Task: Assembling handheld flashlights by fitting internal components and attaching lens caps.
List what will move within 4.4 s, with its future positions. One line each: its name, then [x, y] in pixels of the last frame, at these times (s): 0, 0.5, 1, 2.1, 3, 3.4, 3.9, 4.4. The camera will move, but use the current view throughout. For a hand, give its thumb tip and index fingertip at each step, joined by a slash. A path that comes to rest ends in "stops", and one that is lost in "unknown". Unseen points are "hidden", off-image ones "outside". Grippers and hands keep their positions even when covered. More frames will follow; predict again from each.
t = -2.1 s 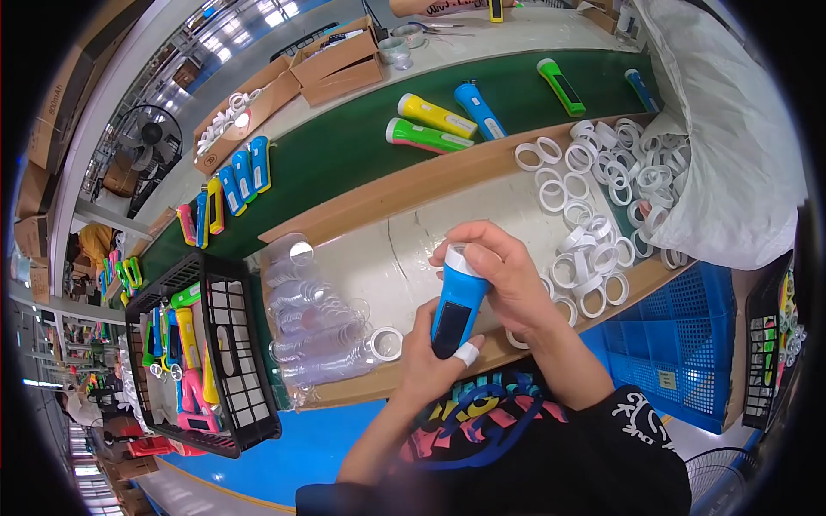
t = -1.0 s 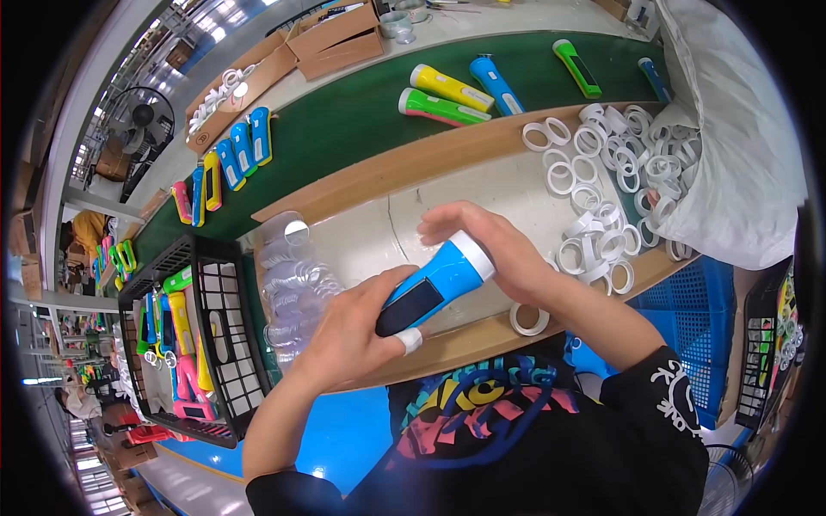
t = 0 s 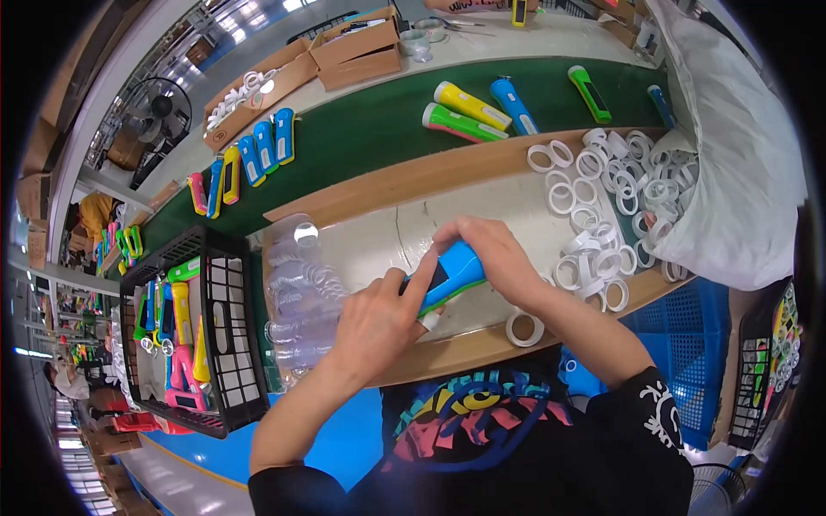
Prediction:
green and blue flashlight: [445, 277] [450, 317] [384, 181] [388, 128] stops
blue and green flashlight: [514, 106] [514, 106] [514, 106] [514, 106] [546, 92] [546, 67] [518, 163] [466, 222]
white lens cap ring: hidden hidden hidden [464, 247] [525, 195] [535, 195] [506, 201] [477, 223]
left hand: [425, 314]/[430, 254] [426, 306]/[479, 313] [383, 208]/[365, 189] [352, 303]/[358, 295] [547, 113]/[546, 104] [518, 112]/[520, 99] [398, 291]/[446, 242] [347, 323]/[408, 281]
right hand: [463, 220]/[441, 236] [489, 243]/[459, 230] [493, 312]/[508, 287] [467, 267]/[458, 228] [553, 190]/[518, 178] [558, 190]/[531, 178] [532, 190]/[502, 183] [497, 197]/[460, 194]

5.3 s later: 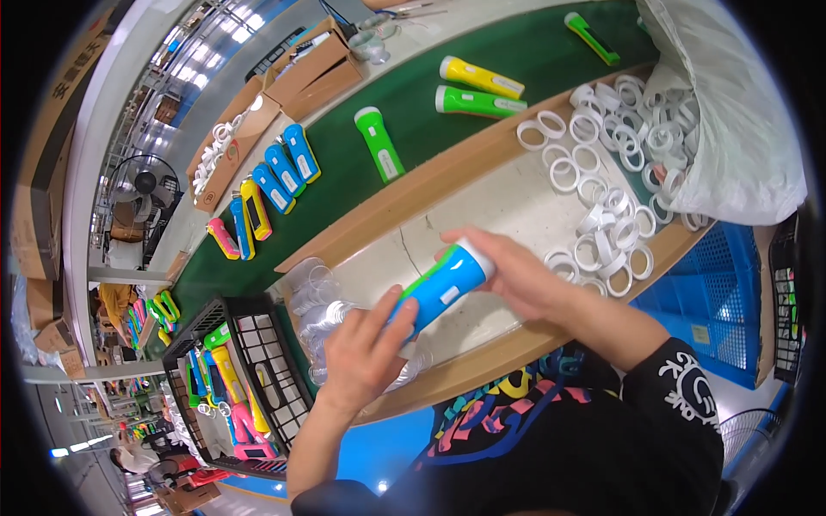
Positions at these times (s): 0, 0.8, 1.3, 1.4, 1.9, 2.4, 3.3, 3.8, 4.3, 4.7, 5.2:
blue and green flashlight: [436, 289] [453, 275] [465, 294] [475, 302] [490, 323] [479, 301] [477, 289] [486, 305] [480, 298] [464, 305] [484, 300]
white lens cap ring: [475, 257] [484, 233] [469, 241] [479, 247] [498, 265] [490, 253] [492, 243] [500, 253] [504, 257] [472, 240] [491, 248]
left hand: [401, 342]/[410, 302] [443, 314]/[430, 276] [492, 337]/[459, 297] [502, 351]/[479, 305] [508, 378]/[501, 329] [502, 337]/[474, 305] [484, 326]/[463, 289] [508, 351]/[484, 313] [488, 336]/[465, 302] [455, 342]/[475, 311] [510, 355]/[493, 313]
right hand: [472, 229]/[446, 235] [481, 200]/[454, 219] [473, 231]/[464, 224] [475, 241]/[471, 234] [518, 266]/[506, 261] [486, 246]/[480, 232] [498, 230]/[483, 227] [492, 256]/[481, 237] [507, 268]/[501, 251] [505, 222]/[475, 228] [484, 243]/[476, 228]

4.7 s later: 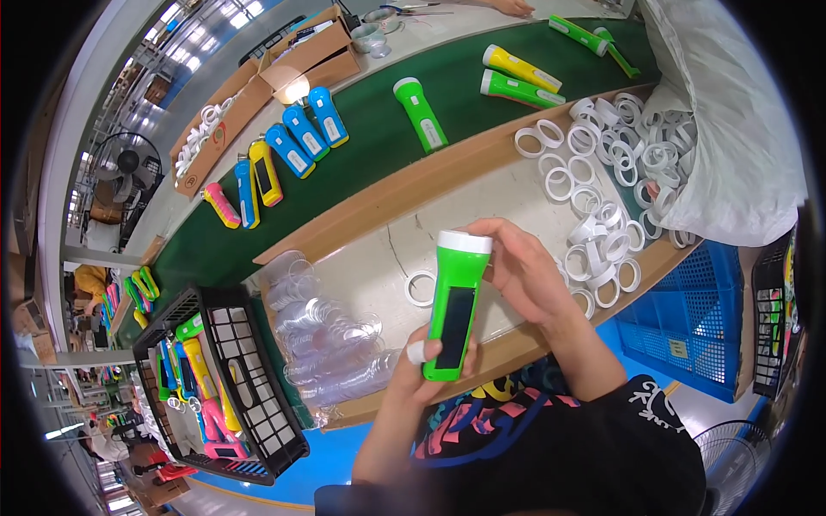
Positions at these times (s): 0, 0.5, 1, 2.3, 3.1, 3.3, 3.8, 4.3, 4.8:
blue and green flashlight: [454, 307] [480, 300] [472, 302] [436, 102] stops
blue and yellow flashlight: [328, 117] [328, 117] [328, 117] [328, 117] [340, 107] [328, 151] [411, 252] [428, 293] [464, 295]
blue and green flashlight: [306, 132] [306, 132] [306, 132] [306, 132] [306, 132] [322, 120] [336, 165] stops
blue and yellow flashlight: [289, 151] [289, 151] [289, 151] [289, 151] [289, 151] [307, 113] [315, 146] stops
white lens cap ring: [465, 241] [488, 248] [486, 254] [418, 76] stops
white lens cap ring: [422, 289] [422, 289] [422, 289] [439, 252] [465, 227] [461, 230] [458, 229] [455, 240] [464, 242]
left hand: [444, 344]/[463, 313] [498, 359]/[481, 317] [483, 345]/[459, 315] [372, 266]/[370, 259] [359, 138]/[347, 118] [334, 193]/[330, 163] [364, 338]/[369, 292] [377, 361]/[377, 310] [389, 350]/[406, 302]
right hand: [503, 224]/[471, 228] [482, 244]/[472, 228] [473, 253]/[480, 240] [455, 229]/[432, 241] [487, 211]/[470, 226] [485, 213]/[453, 220] [480, 211]/[460, 221] [476, 219]/[442, 216] [474, 239]/[435, 228]

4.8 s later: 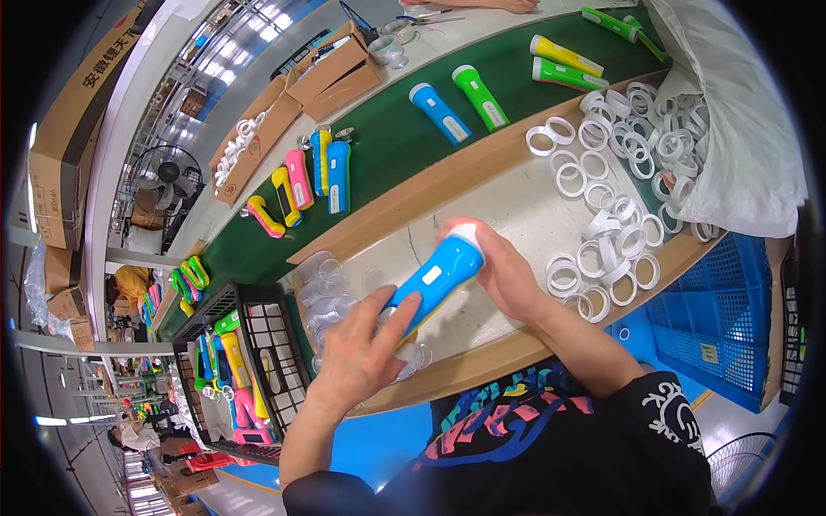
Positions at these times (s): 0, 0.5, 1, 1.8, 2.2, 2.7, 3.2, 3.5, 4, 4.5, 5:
blue and yellow flashlight: [432, 281] [434, 284] [449, 289] [482, 298] [462, 311] [481, 328] [489, 317] [477, 309] [472, 311] [418, 189] [464, 101]
white lens cap ring: [467, 240] [474, 248] [479, 242] [500, 247] [470, 250] [488, 270] [505, 271] [493, 262] [481, 268] [421, 145] [456, 73]
left hand: [399, 341]/[411, 295] [412, 342]/[424, 302] [450, 332]/[430, 290] [491, 339]/[477, 308] [443, 339]/[480, 318] [490, 369]/[505, 335] [507, 352]/[489, 327] [487, 341]/[469, 296] [463, 311]/[478, 299] [419, 199]/[405, 187] [380, 286]/[377, 261]
right hand: [475, 236]/[442, 228] [477, 231]/[455, 232] [486, 216]/[459, 215] [484, 253]/[485, 242] [495, 247]/[476, 237] [479, 262]/[471, 252] [488, 278]/[491, 261] [498, 247]/[478, 246] [479, 267]/[468, 253] [477, 277]/[478, 244] [486, 299]/[481, 275]

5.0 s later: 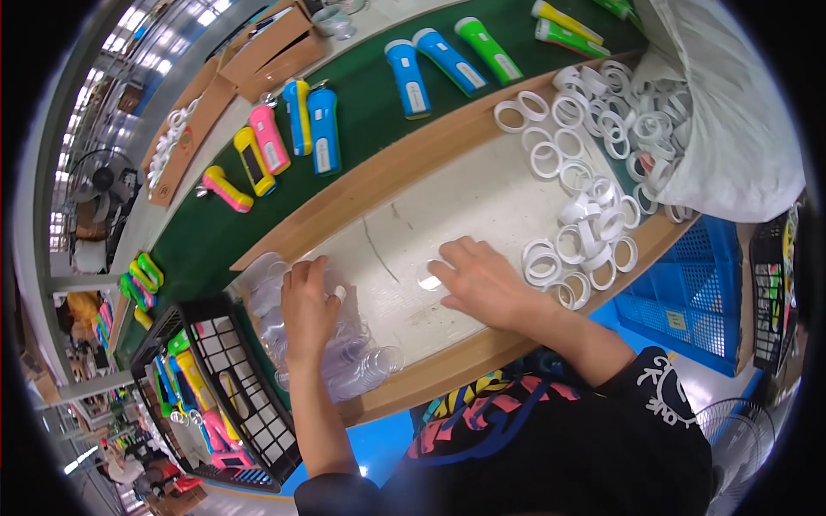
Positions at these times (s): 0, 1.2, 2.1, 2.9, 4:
blue and green flashlight: [324, 130] [324, 130] [336, 122] [412, 256] [445, 295]
white lens cap ring: hidden [415, 262] [458, 219] [457, 221] [471, 234]
left hand: [336, 286]/[330, 258] [375, 264]/[376, 252] [291, 167]/[304, 153] [331, 324]/[339, 276] [390, 341]/[414, 292]
right hand: [457, 292]/[450, 267] [439, 230]/[399, 229] [469, 183]/[468, 225] [468, 182]/[441, 194] [476, 218]/[434, 216]

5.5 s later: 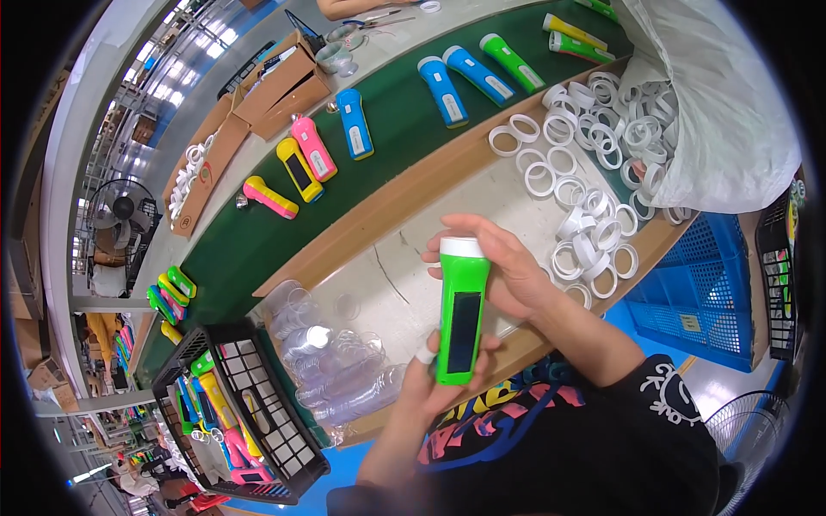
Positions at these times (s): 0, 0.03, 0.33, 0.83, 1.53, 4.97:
blue and green flashlight: [461, 311] [460, 311] [446, 314] [485, 361] [449, 304] [540, 134]
white lens cap ring: [462, 246] [457, 248] [438, 254] [492, 292] [456, 244] [560, 101]
left hand: [431, 331]/[461, 312] [439, 330]/[461, 309] [476, 347]/[458, 310] [493, 400]/[513, 357] [428, 313]/[456, 297] unknown
right hand: [482, 231]/[441, 222] [478, 232]/[441, 223] [460, 245]/[444, 229] [515, 290]/[496, 286] [472, 233]/[453, 231] [506, 349]/[508, 284]

